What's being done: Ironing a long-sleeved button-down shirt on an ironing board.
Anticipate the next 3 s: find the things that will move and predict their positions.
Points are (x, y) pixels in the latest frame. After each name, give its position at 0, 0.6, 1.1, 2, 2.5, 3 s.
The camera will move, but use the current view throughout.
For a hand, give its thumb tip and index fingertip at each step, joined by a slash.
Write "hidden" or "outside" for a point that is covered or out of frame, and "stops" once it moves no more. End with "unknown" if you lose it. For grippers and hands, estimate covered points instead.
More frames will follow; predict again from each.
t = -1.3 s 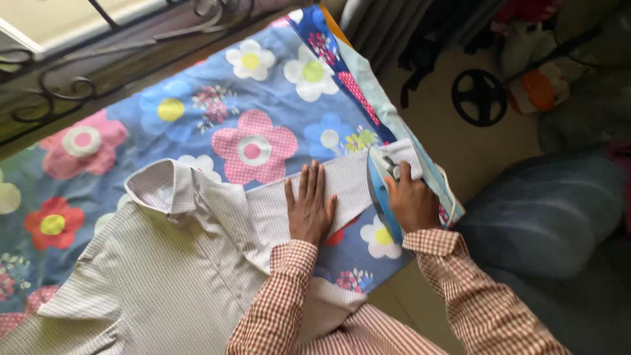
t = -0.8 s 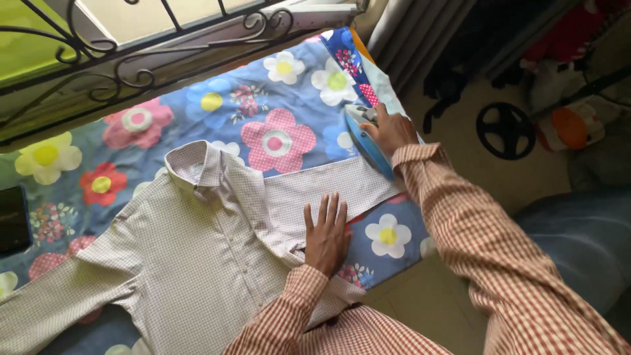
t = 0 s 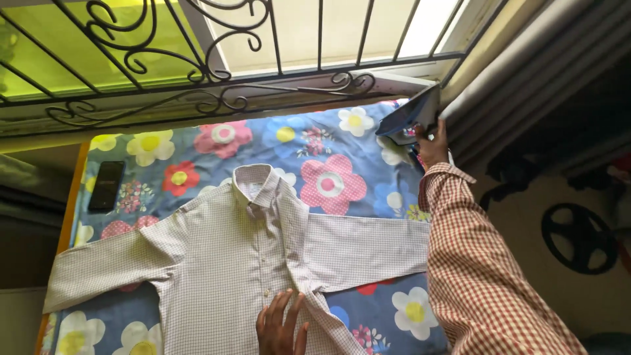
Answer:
blue clothes iron: (412, 116) (388, 112) stops
white checked long-sleeved shirt: (248, 264) (248, 264) (232, 276) (232, 319) outside outside
left hand: (305, 325)/(300, 294) (257, 282)/(244, 257) (224, 208)/(221, 186) (253, 199)/(249, 197) unknown
right hand: (415, 127)/(429, 115) (414, 132)/(426, 129) (413, 198)/(414, 190) (324, 353)/(336, 333) outside outside

